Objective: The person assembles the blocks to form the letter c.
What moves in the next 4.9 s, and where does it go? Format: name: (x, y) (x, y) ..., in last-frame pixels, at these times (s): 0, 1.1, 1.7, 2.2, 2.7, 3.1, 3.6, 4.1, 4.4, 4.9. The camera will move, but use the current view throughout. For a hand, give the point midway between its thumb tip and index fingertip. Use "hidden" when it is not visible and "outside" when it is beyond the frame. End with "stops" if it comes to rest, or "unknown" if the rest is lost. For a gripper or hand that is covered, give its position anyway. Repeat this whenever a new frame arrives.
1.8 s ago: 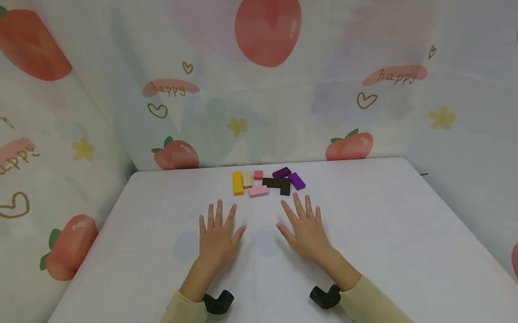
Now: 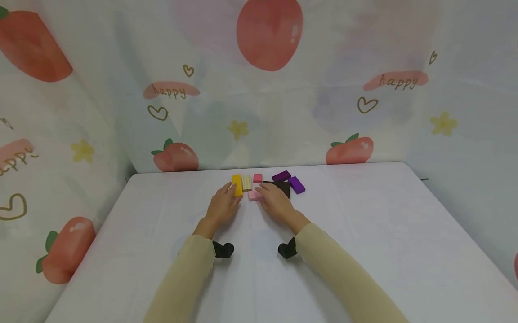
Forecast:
long yellow block: (238, 185) (237, 185) (237, 193) (237, 197) (238, 201) (239, 206) (240, 213) (241, 219) (242, 223) (245, 227)
light pink rectangular block: (257, 195) (256, 195) (257, 201) (258, 203) (258, 205) (259, 209) (261, 212) (261, 216) (263, 218) (264, 221)
left hand: (248, 191) (249, 196) (248, 204) (247, 210) (247, 214) (249, 219) (250, 226) (251, 231) (252, 235) (254, 239)
right hand: (266, 194) (264, 198) (266, 202) (266, 206) (267, 208) (268, 211) (270, 214) (270, 217) (272, 220) (274, 223)

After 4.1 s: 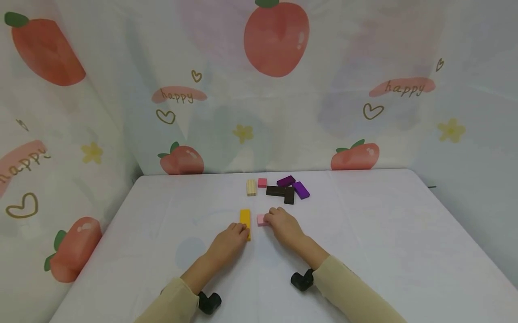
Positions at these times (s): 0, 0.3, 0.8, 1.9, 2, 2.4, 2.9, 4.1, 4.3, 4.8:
long yellow block: (245, 223) (246, 226) (249, 231) stops
right hand: (274, 221) (276, 224) (278, 228) (279, 231) (279, 231) (279, 231) (279, 231) (275, 220) (274, 218) (271, 215)

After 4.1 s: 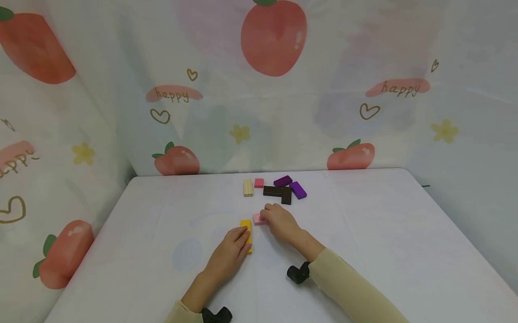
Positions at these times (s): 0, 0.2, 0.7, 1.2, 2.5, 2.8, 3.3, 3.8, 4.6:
light pink rectangular block: (262, 218) (261, 216) (258, 214) (256, 213) stops
right hand: (272, 220) (271, 219) (268, 216) (264, 215) stops

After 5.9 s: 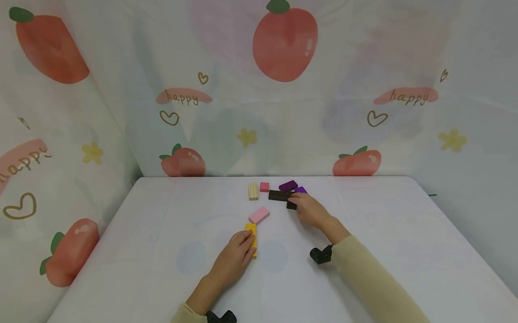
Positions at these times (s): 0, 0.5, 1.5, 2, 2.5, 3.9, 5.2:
dark brown rectangular block: (291, 202) (291, 202) (293, 214) (292, 222) (290, 229) (279, 255) (268, 268)
right hand: (301, 205) (301, 205) (302, 218) (301, 227) (300, 234) (287, 258) (274, 272)

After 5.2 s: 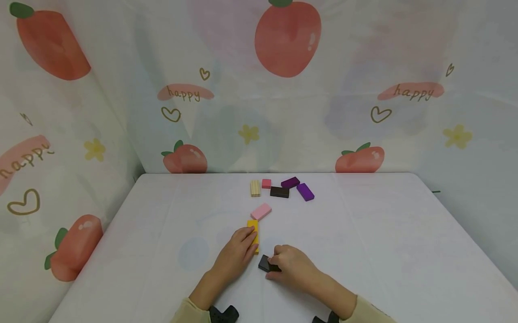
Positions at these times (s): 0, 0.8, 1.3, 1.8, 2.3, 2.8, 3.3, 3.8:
right hand: (276, 268) (274, 272) (269, 272) (268, 270) (269, 268) (269, 267) (269, 263) (279, 225)

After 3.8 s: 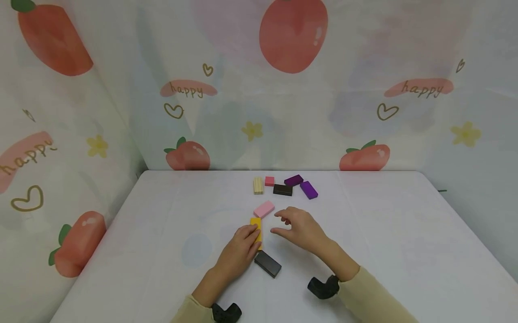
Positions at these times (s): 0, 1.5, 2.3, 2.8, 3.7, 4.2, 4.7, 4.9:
dark brown rectangular block: (282, 189) (281, 190) (282, 190) (282, 193) (282, 198) (281, 201) stops
right hand: (283, 224) (286, 193) (288, 190) (288, 194) (289, 200) (290, 203) stops

